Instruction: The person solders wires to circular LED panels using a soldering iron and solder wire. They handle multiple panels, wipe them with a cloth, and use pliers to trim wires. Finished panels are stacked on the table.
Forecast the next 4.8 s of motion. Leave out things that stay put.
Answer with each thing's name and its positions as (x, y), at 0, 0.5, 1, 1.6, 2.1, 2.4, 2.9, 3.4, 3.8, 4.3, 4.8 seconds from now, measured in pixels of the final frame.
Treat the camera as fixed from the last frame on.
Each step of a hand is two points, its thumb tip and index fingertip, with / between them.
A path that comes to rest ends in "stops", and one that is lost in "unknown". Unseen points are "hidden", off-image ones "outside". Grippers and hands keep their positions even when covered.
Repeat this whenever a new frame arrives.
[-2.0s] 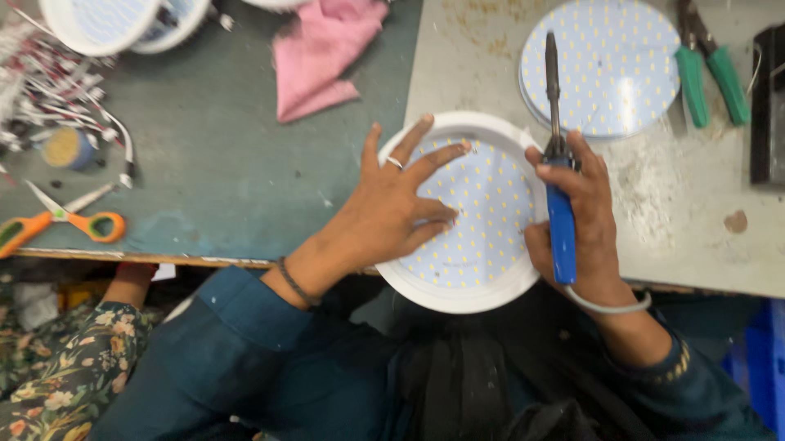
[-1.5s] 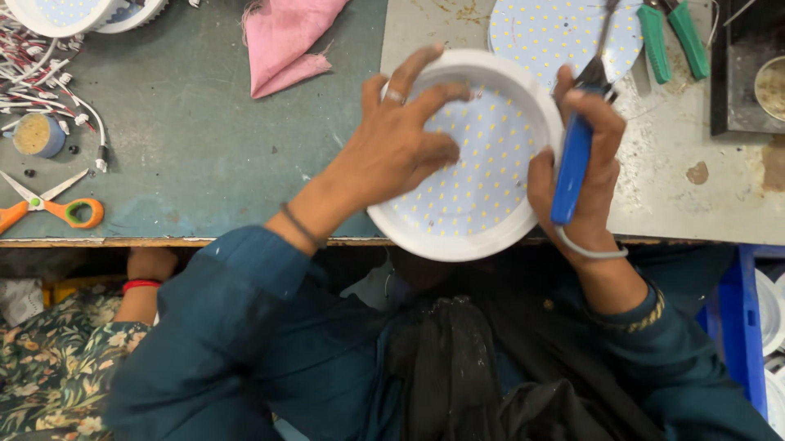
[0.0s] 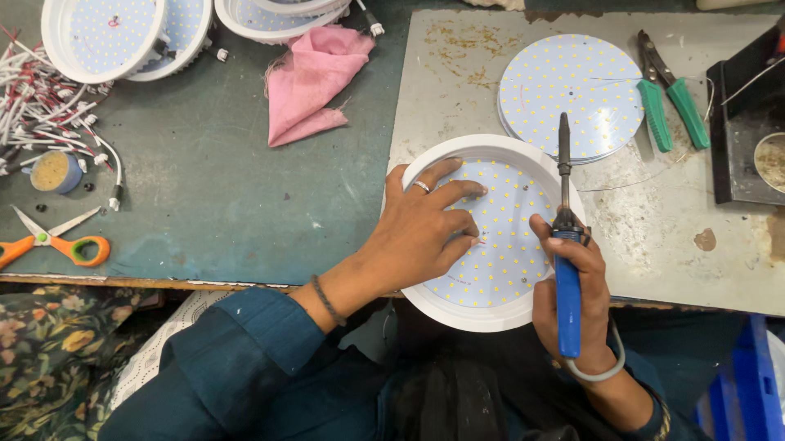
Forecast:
blue-handled soldering iron: (567, 239) (584, 252) (664, 291) (626, 275) (630, 269) (627, 270) (630, 268) (631, 277) (613, 298) (637, 280) (633, 272)
right hand: (553, 273)/(553, 247) (552, 273)/(576, 248) (694, 287)/(687, 288) (635, 260)/(634, 262) (646, 255)/(640, 260) (642, 254)/(636, 258) (645, 261)/(640, 262) (652, 269)/(645, 267) (610, 290)/(623, 277) (646, 281)/(653, 264) (654, 272)/(648, 268)

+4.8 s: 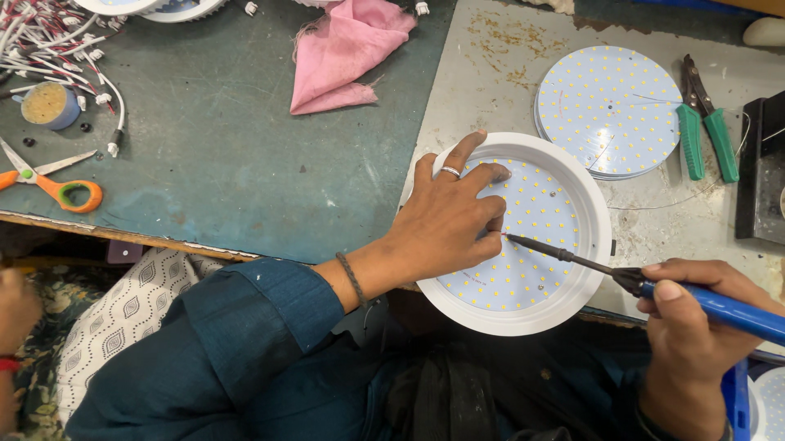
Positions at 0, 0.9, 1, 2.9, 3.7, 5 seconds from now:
blue-handled soldering iron: (646, 285) (635, 283) (640, 283) (668, 205) (667, 258) outside
round LED panel in white housing: (509, 234) (507, 233) (509, 234) outside outside outside
round LED panel in white housing: hidden hidden hidden hidden outside (557, 239)
round LED panel in white housing: hidden hidden hidden hidden outside (479, 341)
left hand: (491, 241)/(483, 238) (489, 241)/(482, 238) (488, 241)/(481, 239) outside outside (460, 183)/(436, 157)
right hand: (670, 288)/(661, 283) (654, 277)/(653, 270) (663, 278)/(656, 273) (678, 280)/(661, 270) (692, 275)/(666, 259) (667, 283)/outside

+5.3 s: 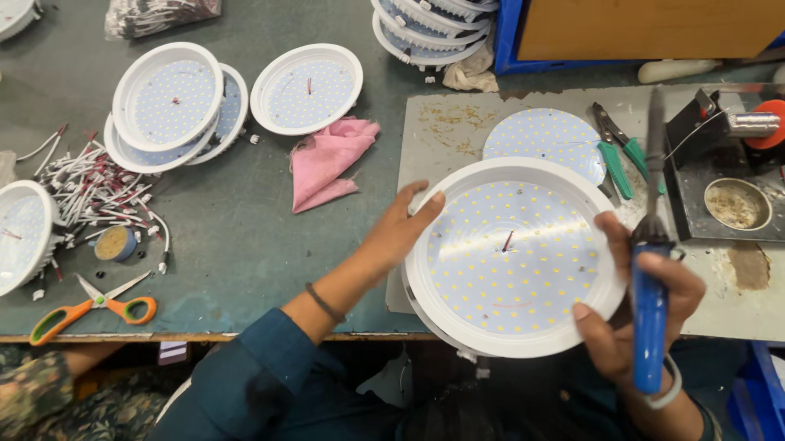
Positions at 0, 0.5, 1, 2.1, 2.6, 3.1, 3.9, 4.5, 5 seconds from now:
blue-handled soldering iron: (651, 245) (627, 308) (643, 242) (628, 242) (615, 234) (638, 245) (640, 248) (784, 257) (760, 247)
round LED panel in white housing: (515, 256) (517, 247) (518, 252) (509, 236) (503, 234) (515, 245) stops
left hand: (441, 198)/(426, 182) (441, 228)/(466, 210) (473, 240)/(490, 223) (510, 242)/(506, 232) (499, 245)/(501, 238) (508, 257)/(510, 248) (502, 251)/(493, 249) (493, 254)/(491, 252) (493, 258)/(488, 258)
right hand: (576, 299)/(638, 254) (554, 331)/(612, 318) (578, 295)/(630, 245) (562, 290)/(620, 251) (557, 289)/(606, 246) (570, 301)/(625, 256) (573, 297)/(632, 255) (742, 304)/(756, 261) outside/(778, 238)

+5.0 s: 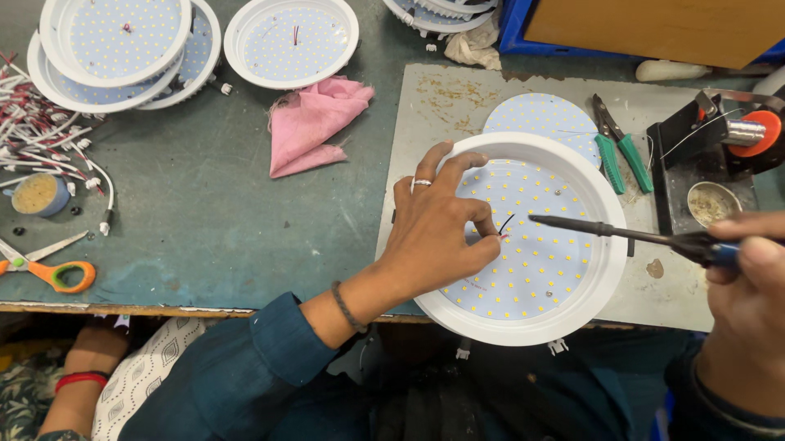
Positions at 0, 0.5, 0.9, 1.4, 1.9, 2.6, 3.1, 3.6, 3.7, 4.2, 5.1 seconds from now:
blue-handled soldering iron: (718, 251) (665, 243) (684, 244) (660, 242) (685, 239) (633, 259) (625, 163) (652, 218) (655, 225) (639, 240) (709, 271)
round LED panel in white housing: (515, 238) (513, 238) (512, 241) (510, 241) (513, 240) (513, 228) (504, 221) (521, 230) stops
left hand: (488, 247)/(483, 246) (485, 247)/(480, 246) (488, 251)/(483, 248) (488, 249)/(484, 246) (490, 249)/(485, 245) (554, 364)/(545, 296) (453, 307)/(478, 284) (497, 248)/(503, 241) (502, 248)/(507, 239) (505, 232)/(496, 226) (495, 234)/(489, 235)
right hand: (750, 259)/(731, 244) (688, 238)/(667, 232) (712, 236)/(685, 238) (682, 231)/(662, 228) (720, 234)/(695, 233) (621, 325)/(640, 275) (592, 209)/(627, 172) (596, 260)/(644, 232) (596, 261)/(646, 236) (582, 273)/(629, 248) (744, 297)/(730, 275)

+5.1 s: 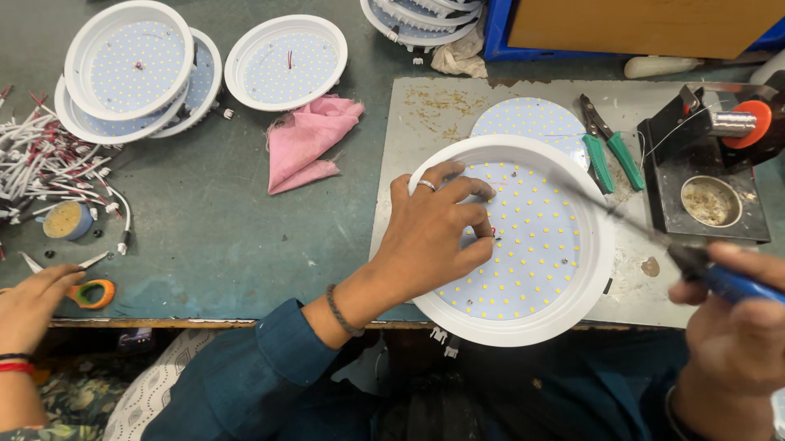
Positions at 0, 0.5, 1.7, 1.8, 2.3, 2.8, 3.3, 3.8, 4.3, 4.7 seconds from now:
blue-handled soldering iron: (705, 269) (647, 270) (683, 268) (711, 273) (739, 251) (710, 230) (693, 229) (692, 237) (719, 244) (681, 238)
round LED panel in white housing: (505, 239) (496, 241) (496, 246) (497, 245) (530, 232) (506, 230) (258, 32) (104, 12) (114, 51) (143, 33)
left hand: (484, 244)/(478, 245) (483, 244)/(477, 246) (483, 244)/(476, 244) (482, 243)/(476, 243) (484, 240)/(479, 233) (415, 187)/(405, 174) (197, 86)/(201, 62) (107, 83)/(78, 80) (110, 92)/(102, 98) (305, 85)/(276, 43)
right hand: (742, 295)/(728, 273) (681, 268)/(660, 263) (733, 277)/(710, 279) (765, 285)/(739, 288) (745, 235)/(735, 238) (708, 211)/(700, 215) (707, 212)/(698, 223) (700, 225)/(688, 232) (735, 231)/(721, 234) (689, 223)/(677, 226)

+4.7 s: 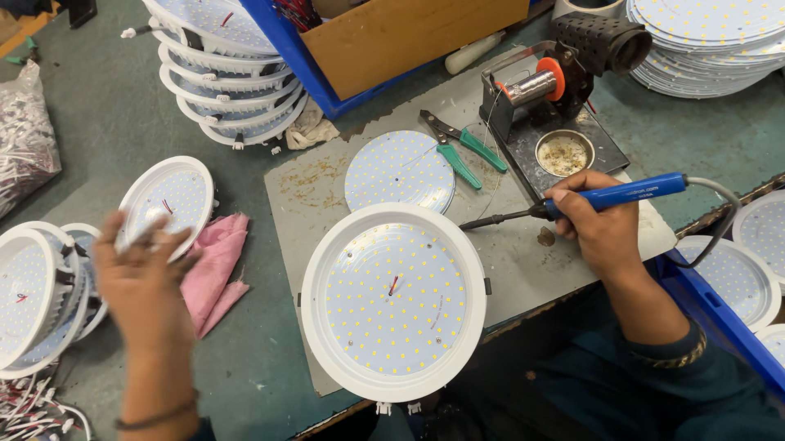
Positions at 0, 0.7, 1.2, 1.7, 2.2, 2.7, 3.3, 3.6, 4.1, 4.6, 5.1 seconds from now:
blue-handled soldering iron: (564, 206) (569, 197) (640, 191) (493, 261) (562, 218) (560, 230) (480, 261) (484, 259) (491, 238) (481, 228) (479, 295)
round LED panel in white housing: (392, 301) (392, 301) (392, 301) (392, 301) (392, 301) (392, 301) (394, 296) (391, 300) (392, 293) (399, 283) (394, 285)
pink cloth: (215, 269) (215, 269) (215, 269) (215, 269) (213, 240) (410, 248) (401, 247) (399, 229) (364, 218) (269, 248) (269, 248)
left hand: (170, 244)/(131, 220) (380, 313)/(379, 279) (378, 304)/(382, 286) (385, 307)/(392, 274) (247, 237)/(235, 231) (404, 271)/(379, 275) (385, 267)/(378, 266) (371, 264)/(381, 258) (314, 227)/(312, 229) (312, 261)/(326, 259) (339, 327)/(325, 311)
right hand: (563, 190)/(557, 196) (563, 183)/(558, 186) (667, 182)/(645, 187) (519, 294)/(504, 253) (575, 268)/(572, 229) (577, 269)/(570, 233) (475, 299)/(477, 260) (476, 296)/(479, 257) (482, 277)/(492, 243) (478, 264)/(482, 229) (469, 336)/(476, 296)

